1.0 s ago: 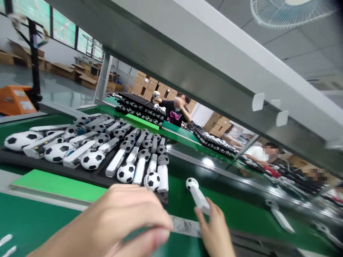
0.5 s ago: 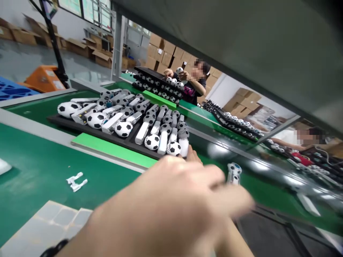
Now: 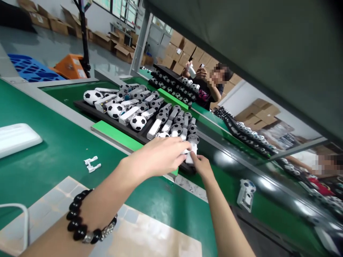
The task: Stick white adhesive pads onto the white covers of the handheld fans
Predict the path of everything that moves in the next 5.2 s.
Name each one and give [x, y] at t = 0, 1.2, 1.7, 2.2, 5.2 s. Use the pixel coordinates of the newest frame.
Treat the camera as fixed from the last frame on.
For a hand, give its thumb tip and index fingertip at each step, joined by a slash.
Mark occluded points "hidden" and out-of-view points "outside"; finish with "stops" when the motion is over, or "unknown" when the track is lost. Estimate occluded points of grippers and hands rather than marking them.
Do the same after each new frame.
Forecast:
soccer-ball handheld fan: [191, 151] [172, 125] [194, 143] [238, 191] [234, 172]
soccer-ball handheld fan: [184, 144] [184, 144] [184, 144] [184, 144] [194, 146]
left hand: [182, 154]/[188, 150] [196, 113]/[184, 117] [197, 147]/[190, 134] [228, 203]/[225, 185] [202, 152]/[195, 139]
right hand: [192, 152]/[193, 153] [156, 250]/[160, 238] unknown

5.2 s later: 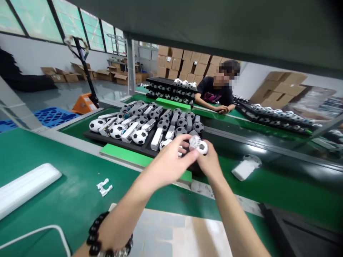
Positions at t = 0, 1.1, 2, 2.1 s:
soccer-ball handheld fan: [198, 146] [179, 176] [222, 205] [228, 210]
left hand: [202, 152]/[194, 140] [203, 142]/[196, 152] [237, 228]/[227, 199] [244, 231]/[232, 201]

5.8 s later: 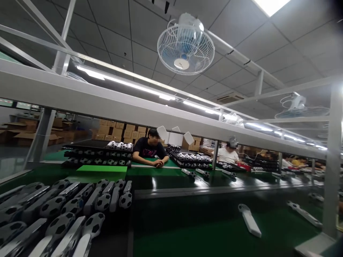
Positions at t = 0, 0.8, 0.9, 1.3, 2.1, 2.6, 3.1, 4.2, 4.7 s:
soccer-ball handheld fan: [86, 239] [86, 239] [86, 239] outside outside outside hidden hidden hidden

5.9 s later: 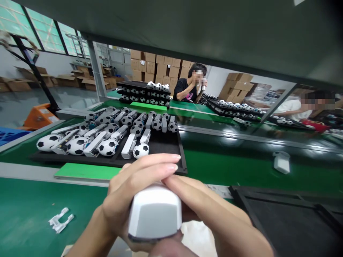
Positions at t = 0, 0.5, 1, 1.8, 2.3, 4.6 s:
soccer-ball handheld fan: [155, 208] [153, 202] [160, 198] [160, 208] [160, 206] [205, 151]
white adhesive pad: [156, 221] [161, 205] [164, 211] [171, 220] [173, 216] hidden
left hand: [181, 229]/[172, 165] [178, 233]/[178, 157] [170, 218]/[184, 180] [181, 211]/[176, 190] [180, 208]/[176, 187] [128, 140]/[137, 143]

